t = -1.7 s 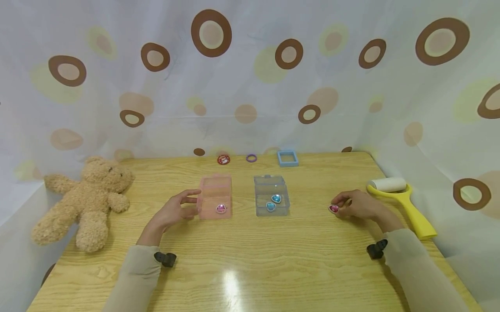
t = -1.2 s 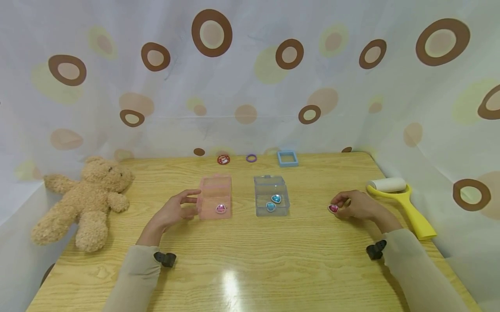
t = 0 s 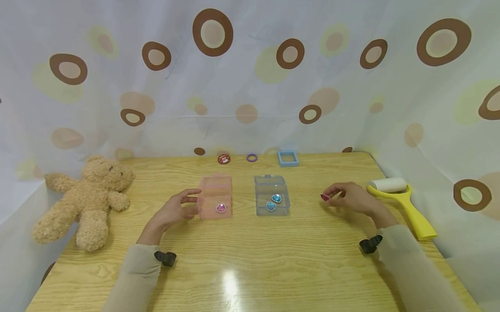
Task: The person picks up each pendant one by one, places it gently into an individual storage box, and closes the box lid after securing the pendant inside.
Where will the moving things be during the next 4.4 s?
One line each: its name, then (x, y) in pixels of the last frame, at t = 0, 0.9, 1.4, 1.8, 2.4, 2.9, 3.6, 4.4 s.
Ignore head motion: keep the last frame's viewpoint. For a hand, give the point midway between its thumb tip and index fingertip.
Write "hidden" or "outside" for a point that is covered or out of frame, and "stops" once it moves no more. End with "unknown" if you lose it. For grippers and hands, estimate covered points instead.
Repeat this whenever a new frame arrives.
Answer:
pink heart pendant: (324, 197) (299, 186) (280, 183) (269, 184) (249, 190) (234, 192) (219, 198) (216, 202)
right hand: (328, 197) (302, 188) (285, 186) (275, 185) (255, 190) (240, 193) (227, 199) (225, 202)

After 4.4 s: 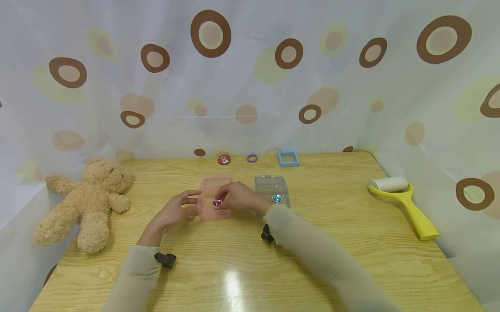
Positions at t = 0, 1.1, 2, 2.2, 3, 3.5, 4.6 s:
pink heart pendant: (216, 203) (208, 210) stops
right hand: (225, 203) (226, 201) (233, 184) (234, 182) (233, 181) (234, 176) (236, 169)

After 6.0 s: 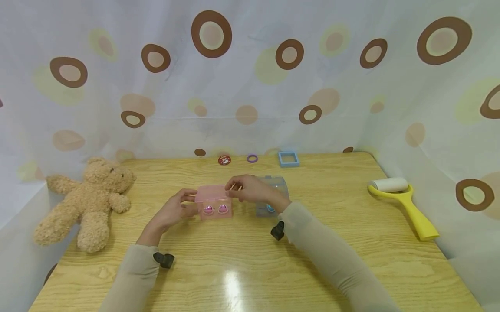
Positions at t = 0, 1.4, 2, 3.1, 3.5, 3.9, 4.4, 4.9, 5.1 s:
left hand: (207, 198) (206, 195) (207, 190) (238, 190) (251, 193) (261, 196) (265, 198) stops
right hand: (233, 192) (236, 193) (252, 184) (280, 173) (285, 173) stops

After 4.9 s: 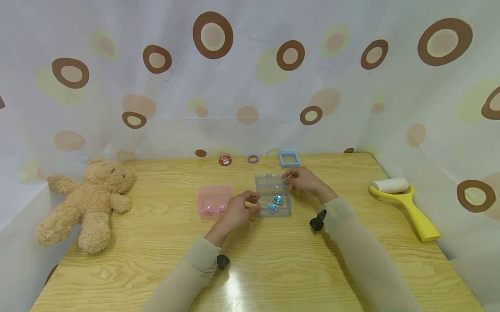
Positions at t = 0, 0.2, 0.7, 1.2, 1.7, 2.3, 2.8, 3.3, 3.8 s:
right hand: (288, 177) (288, 176) (291, 168) (292, 167) (294, 171) (292, 186) (292, 190) stops

